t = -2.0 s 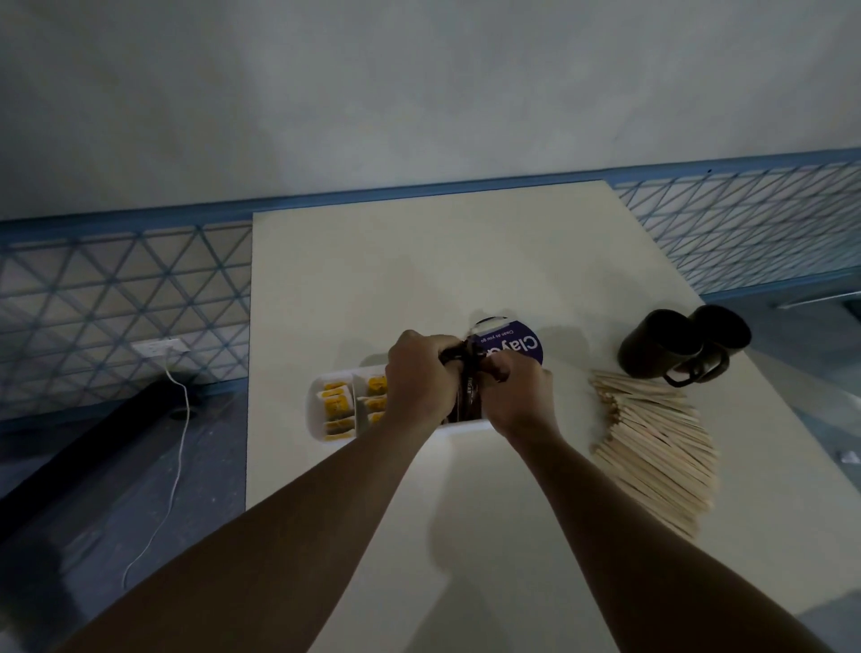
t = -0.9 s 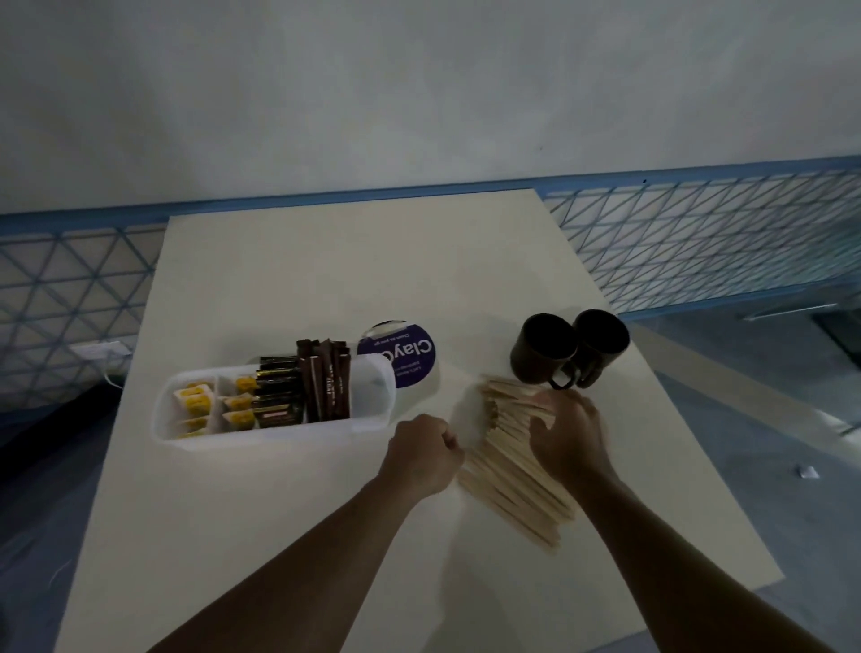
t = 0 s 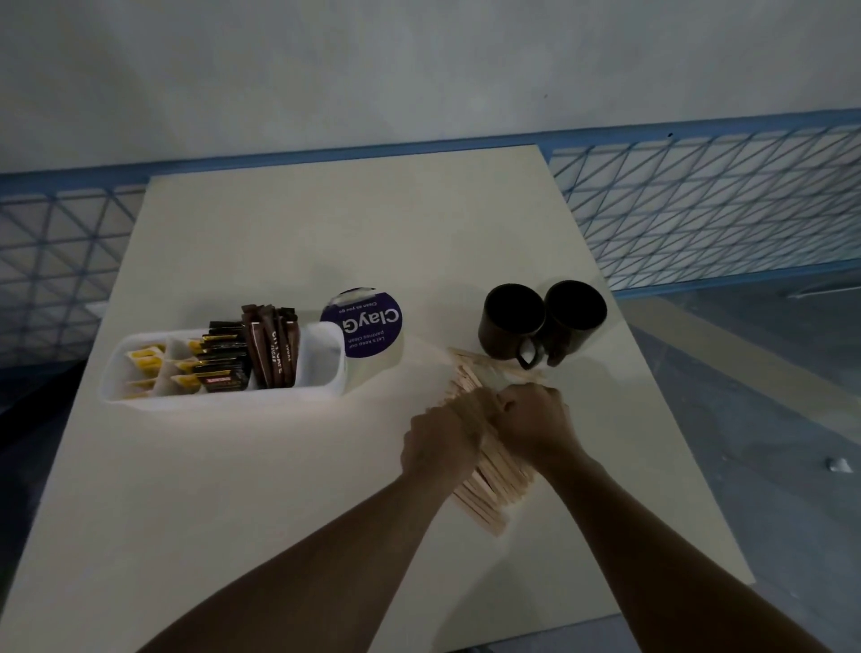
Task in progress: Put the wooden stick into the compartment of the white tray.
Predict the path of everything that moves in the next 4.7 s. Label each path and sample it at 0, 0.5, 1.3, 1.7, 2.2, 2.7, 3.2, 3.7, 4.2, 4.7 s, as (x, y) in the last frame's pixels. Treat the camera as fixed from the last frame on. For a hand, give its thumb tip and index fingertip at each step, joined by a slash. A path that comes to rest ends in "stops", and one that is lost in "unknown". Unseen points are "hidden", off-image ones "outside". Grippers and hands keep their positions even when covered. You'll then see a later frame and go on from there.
bunch of wooden sticks: (467, 438) (464, 437) (448, 431) (413, 387) (309, 296) (293, 309) (298, 328) (304, 332) (310, 336) (310, 336)
bunch of wooden sticks: (500, 420) (497, 405) (502, 393) (467, 363) (367, 290) (307, 285) (293, 324) (307, 327) (322, 330) (322, 330)
left hand: (472, 419)/(459, 435) (465, 406)/(459, 424) (443, 407)/(443, 412) (416, 369)/(427, 366) (302, 283)/(320, 271) (293, 307)/(308, 305) (288, 312)/(303, 307) (324, 308)/(323, 294) (429, 390)/(433, 384) (449, 427)/(442, 436)
right hand: (496, 396)/(508, 430) (492, 404)/(503, 421) (498, 391)/(491, 394) (455, 359)/(440, 367) (379, 291)/(362, 288) (320, 291)/(305, 294) (317, 305)/(309, 291) (380, 310)/(369, 292) (492, 395)/(481, 389) (491, 399)/(495, 361)

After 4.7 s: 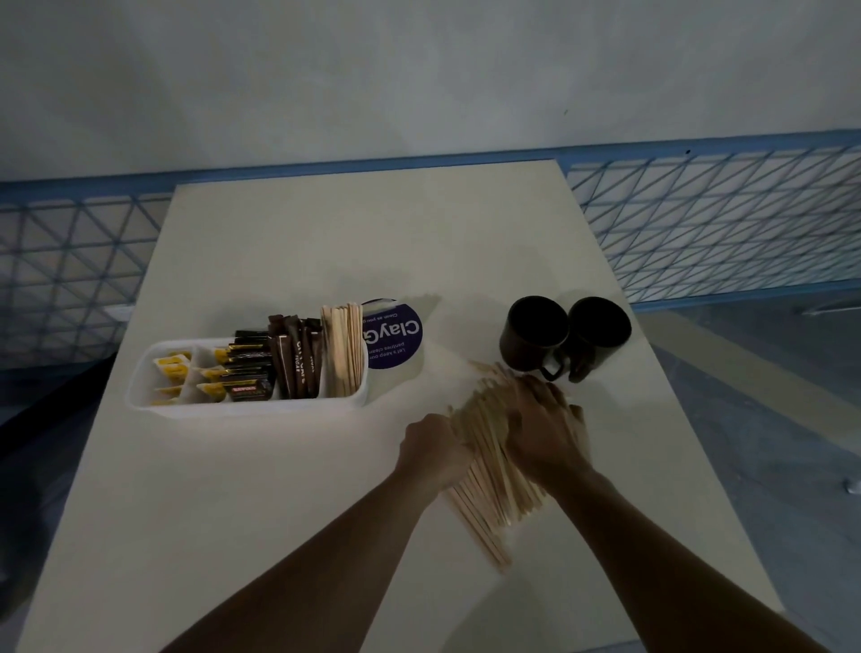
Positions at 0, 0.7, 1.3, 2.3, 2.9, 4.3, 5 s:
bunch of wooden sticks: hidden (478, 449) (480, 449) (468, 440) (402, 351) (331, 342) (331, 347)
bunch of wooden sticks: hidden (513, 425) (511, 423) (525, 415) (441, 322) (348, 340) (341, 347)
left hand: (471, 442)/(463, 450) (505, 441)/(465, 414) (477, 426)/(466, 431) (469, 420)/(466, 416) (399, 343)/(414, 333) (314, 332)/(321, 317) (316, 351)/(321, 337)
right hand: (513, 415)/(516, 376) (500, 409)/(526, 432) (517, 424)/(514, 424) (524, 410)/(519, 403) (440, 334)/(417, 328) (345, 339)/(338, 315) (348, 329)/(330, 327)

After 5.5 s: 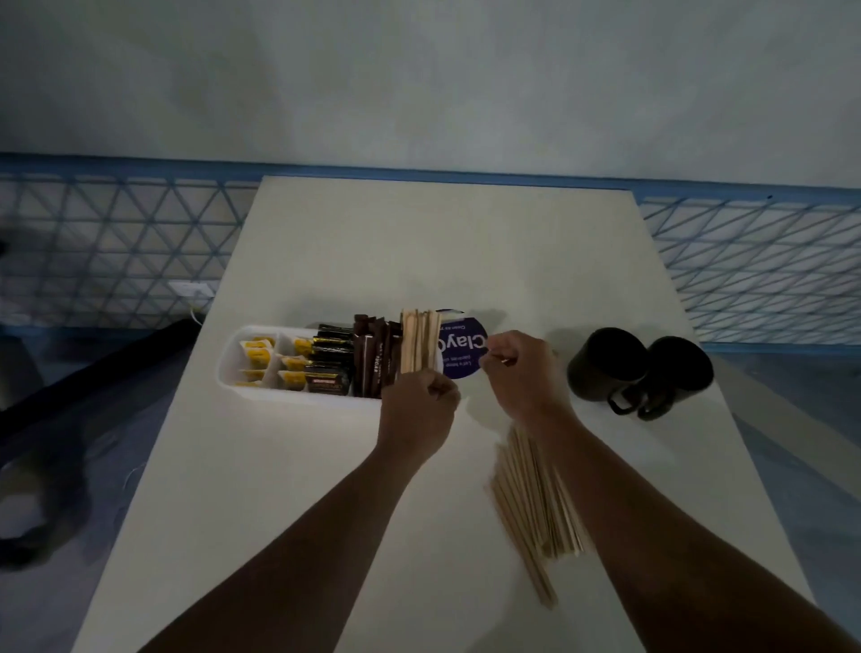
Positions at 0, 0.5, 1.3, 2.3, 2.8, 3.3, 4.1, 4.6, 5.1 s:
bunch of wooden sticks: hidden hidden (529, 482) (534, 481) (515, 468) (502, 427) (421, 289) (405, 339) (413, 349)
bunch of wooden sticks: hidden hidden (572, 483) (582, 478) (593, 464) (572, 421) (472, 307) (445, 331) (427, 350)
left hand: (455, 389)/(455, 389) (527, 468)/(511, 470) (565, 479)/(528, 459) (539, 457)/(535, 468) (520, 450)/(523, 459) (512, 420)/(524, 418) (431, 293)/(436, 280) (413, 343)/(414, 322) (401, 339)/(413, 349)
right hand: (487, 354)/(488, 340) (578, 449)/(586, 463) (565, 476)/(571, 486) (584, 474)/(577, 477) (595, 463)/(586, 468) (569, 423)/(555, 428) (470, 317)/(452, 299) (438, 335)/(425, 321) (446, 344)/(432, 346)

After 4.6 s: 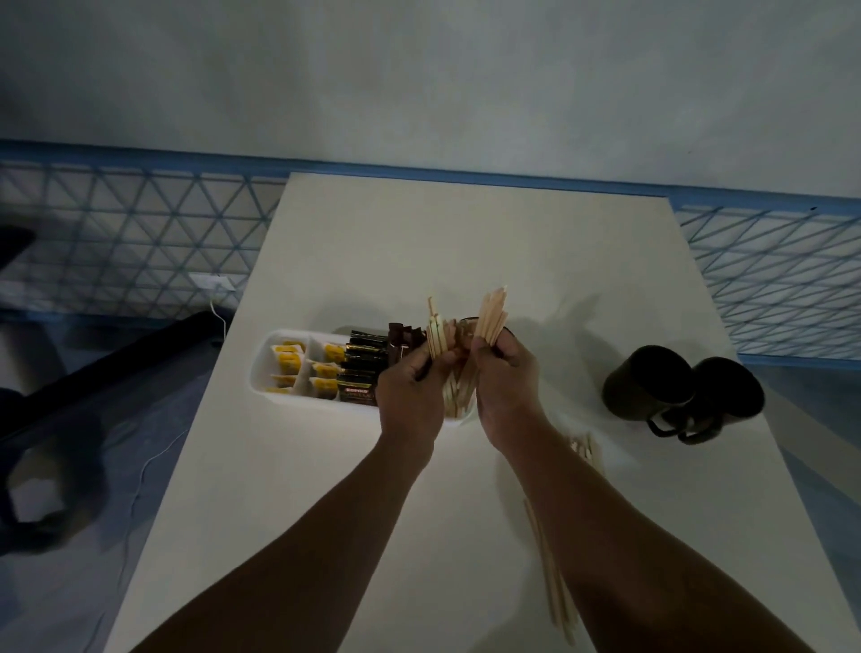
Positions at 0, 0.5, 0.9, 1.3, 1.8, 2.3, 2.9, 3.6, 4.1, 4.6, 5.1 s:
bunch of wooden sticks: (440, 350) (447, 360) (449, 361) (450, 353) (452, 352) (448, 366) (448, 366) hidden hidden hidden hidden
bunch of wooden sticks: (482, 343) (463, 363) (466, 364) (466, 358) (468, 365) (468, 365) (468, 365) hidden hidden hidden hidden
bunch of wooden sticks: hidden hidden hidden hidden hidden hidden (571, 501) (570, 501) (559, 502) (549, 489) (538, 466)
bunch of wooden sticks: hidden hidden hidden hidden hidden hidden (605, 503) (610, 498) (609, 496) (623, 505) (621, 479)
left hand: (451, 356)/(452, 334) (438, 351)/(449, 362) (447, 348)/(445, 353) (447, 345)/(448, 354) (471, 339)/(454, 345) (545, 458)/(536, 461) (596, 492)/(571, 477) (575, 469)/(569, 471) (558, 471)/(564, 488) (553, 467)/(560, 470) (548, 452)/(556, 449)
right hand: (474, 347)/(461, 333) (484, 357)/(469, 359) (488, 353)/(485, 357) (480, 353)/(475, 353) (512, 358)/(501, 339) (591, 437)/(580, 430) (614, 494)/(630, 518) (613, 482)/(629, 508) (601, 465)/(620, 495) (623, 488)/(615, 489) (615, 471)/(611, 464)

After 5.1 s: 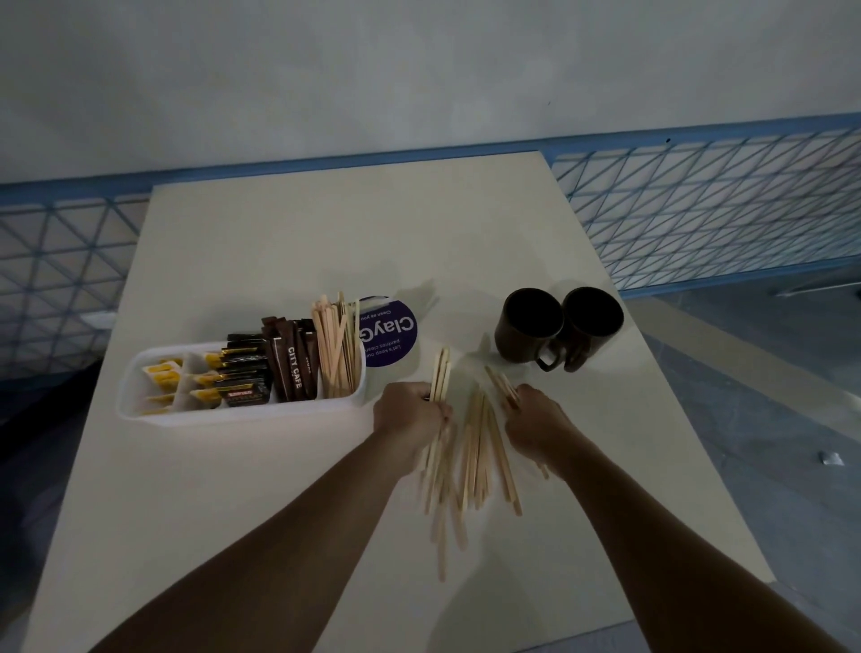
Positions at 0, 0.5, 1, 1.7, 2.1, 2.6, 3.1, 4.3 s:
bunch of wooden sticks: (436, 424) (421, 363) (336, 279) (316, 325) (325, 335) (330, 340) (330, 332) (323, 341)
bunch of wooden sticks: (518, 417) (477, 353) (394, 289) (349, 322) (337, 330) (334, 338) (341, 326) (343, 336)
left hand: (444, 409)/(450, 404) (428, 353)/(435, 341) (338, 272)/(343, 254) (322, 330)/(324, 310) (322, 339)/(332, 338) (318, 354)/(326, 361) (332, 335)/(330, 342) (349, 336)/(323, 332)
right hand: (510, 412)/(508, 406) (477, 352)/(455, 349) (402, 282)/(379, 272) (358, 331)/(334, 316) (354, 348)/(336, 349) (354, 336)/(348, 333) (362, 348)/(341, 347) (402, 354)/(402, 331)

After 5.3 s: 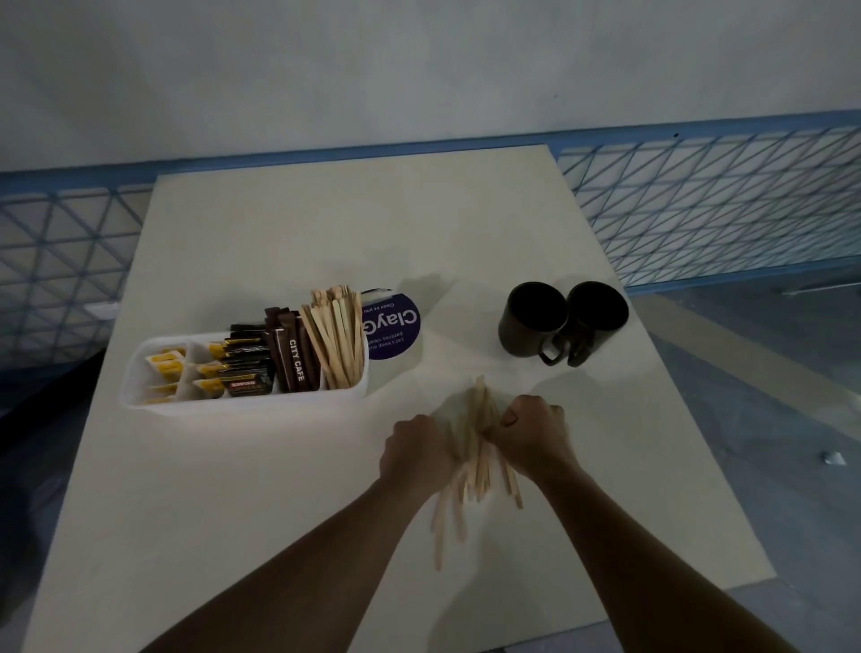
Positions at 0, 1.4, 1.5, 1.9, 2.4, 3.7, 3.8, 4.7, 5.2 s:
bunch of wooden sticks: (451, 471) (427, 457) (427, 458) (440, 436) (447, 425) (440, 410) (440, 410) (448, 413) (436, 409)
bunch of wooden sticks: (484, 442) (489, 447) (488, 444) (499, 441) (502, 431) (519, 416) (520, 414) (508, 414) (512, 404)
left hand: (455, 439)/(441, 441) (433, 431)/(433, 427) (432, 440)/(428, 432) (446, 445)/(424, 420) (447, 439)/(433, 421) (451, 420)/(439, 402) (451, 424)/(437, 400) (449, 430)/(439, 410) (441, 399)/(441, 416)
right hand: (486, 422)/(510, 439) (472, 410)/(493, 422) (487, 423)/(495, 428) (507, 434)/(504, 427) (497, 437)/(503, 424) (515, 418)/(517, 416) (509, 420)/(516, 422) (499, 432)/(503, 422) (500, 392)/(495, 404)

